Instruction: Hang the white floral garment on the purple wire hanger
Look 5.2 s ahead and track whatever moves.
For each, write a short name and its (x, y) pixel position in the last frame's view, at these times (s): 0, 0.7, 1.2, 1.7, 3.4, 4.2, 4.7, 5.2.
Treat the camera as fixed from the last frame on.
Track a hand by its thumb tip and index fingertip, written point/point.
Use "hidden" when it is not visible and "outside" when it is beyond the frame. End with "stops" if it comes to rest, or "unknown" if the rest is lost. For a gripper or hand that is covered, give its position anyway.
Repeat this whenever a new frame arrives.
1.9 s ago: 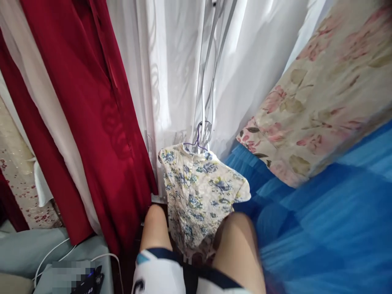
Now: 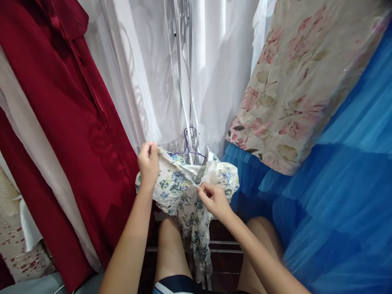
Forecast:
white and blue floral garment: (189, 198) (213, 240) (225, 265) (224, 225) (203, 209) (205, 209) (173, 258) (210, 226)
purple wire hanger: (187, 158) (187, 158) (187, 158) (187, 158) (187, 158) (177, 150) (161, 229) (216, 174)
left hand: (156, 148)/(158, 152) (185, 219)/(190, 217) (231, 267)/(226, 243) (189, 229)/(185, 238) (165, 157)/(166, 157) (164, 163)/(159, 160) (195, 203)/(197, 219) (167, 196)/(181, 193)
right hand: (197, 191)/(204, 200) (221, 235)/(223, 248) (227, 246)/(222, 253) (235, 164)/(240, 175) unknown

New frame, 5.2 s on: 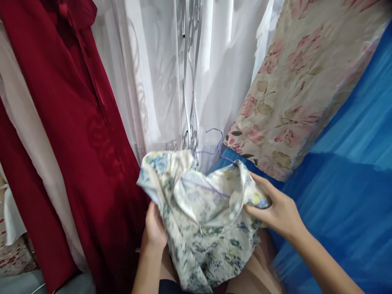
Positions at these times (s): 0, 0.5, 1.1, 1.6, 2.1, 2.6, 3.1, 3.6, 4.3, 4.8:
white and blue floral garment: (205, 225) (202, 222) (197, 220) (208, 208) (205, 204) (202, 218) (200, 209) (208, 206) (231, 242) (215, 234)
purple wire hanger: (214, 173) (199, 168) stops
left hand: (164, 192)/(178, 191) (174, 232)/(174, 226) (177, 237)/(169, 228) (207, 247)/(208, 246) (208, 248)/(211, 254) (191, 208)/(191, 198) (197, 162)/(198, 167) (162, 187)/(162, 194) (227, 220)/(230, 208) (170, 229)/(162, 226)
right hand: (247, 202)/(250, 173) (238, 195)/(243, 172) (207, 235)/(208, 252) (206, 241)/(201, 255) (210, 213)/(204, 223) (203, 180)/(197, 188) (202, 179)/(199, 188) (213, 206)/(206, 210) (237, 226)/(221, 228) (224, 199)/(224, 196)

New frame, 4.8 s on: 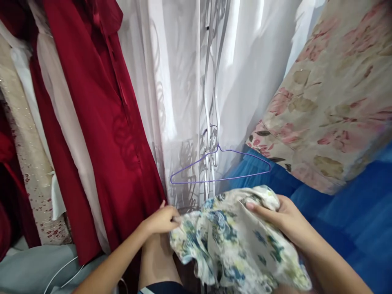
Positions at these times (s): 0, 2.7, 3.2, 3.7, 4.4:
white and blue floral garment: (236, 243) hidden hidden (197, 219) (199, 215)
purple wire hanger: (219, 166) hidden hidden (206, 168) (206, 168)
right hand: (248, 206)/(248, 203) outside/(232, 274) unknown

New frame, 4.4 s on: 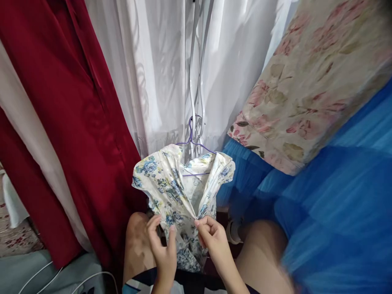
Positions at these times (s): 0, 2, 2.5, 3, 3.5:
white and blue floral garment: (184, 203) (202, 208) (210, 254) (237, 210) (203, 211)
right hand: (195, 218)/(200, 232) (215, 208)/(214, 217) (204, 231)/(201, 229) (243, 159)/(247, 164) (223, 160)/(217, 158)

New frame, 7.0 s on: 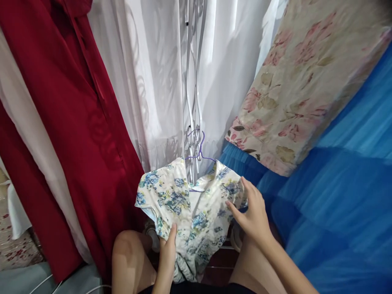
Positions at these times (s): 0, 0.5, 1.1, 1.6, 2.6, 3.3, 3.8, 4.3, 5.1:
white and blue floral garment: (193, 214) (192, 213) (192, 210) (190, 213) (195, 210) (200, 207) (199, 209) (190, 209) (206, 207)
purple wire hanger: (200, 169) (201, 168) (201, 168) (201, 168) (201, 168) (201, 168) (201, 168) (193, 166) (205, 158)
left hand: (175, 225)/(166, 218) (176, 223)/(175, 216) (182, 229)/(180, 222) unknown
right hand: (231, 201)/(243, 180) (191, 232)/(191, 240) (192, 224)/(199, 235) (198, 227)/(196, 226) (204, 165)/(203, 167) (202, 182)/(199, 181) (199, 193)/(196, 191) (209, 155)/(206, 153) (211, 139)/(221, 147)

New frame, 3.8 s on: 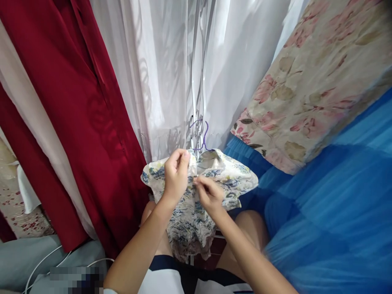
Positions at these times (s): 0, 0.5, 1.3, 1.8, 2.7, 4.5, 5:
white and blue floral garment: (195, 200) (186, 199) (203, 198) (197, 195) (197, 198) (234, 227) (215, 236)
purple wire hanger: (202, 153) (193, 157) (206, 149) (201, 143) (201, 149) stops
left hand: (188, 153)/(189, 161) (136, 160)/(139, 163) (160, 153)/(164, 153) (143, 147)/(147, 148) (154, 178)/(158, 177) (228, 208)/(235, 214) (194, 238)/(194, 228)
right hand: (197, 185)/(194, 183) (210, 146)/(208, 144) (214, 129)/(225, 139) (205, 128)/(217, 135) (193, 180)/(196, 192) (233, 215)/(227, 218) (217, 210)/(214, 218)

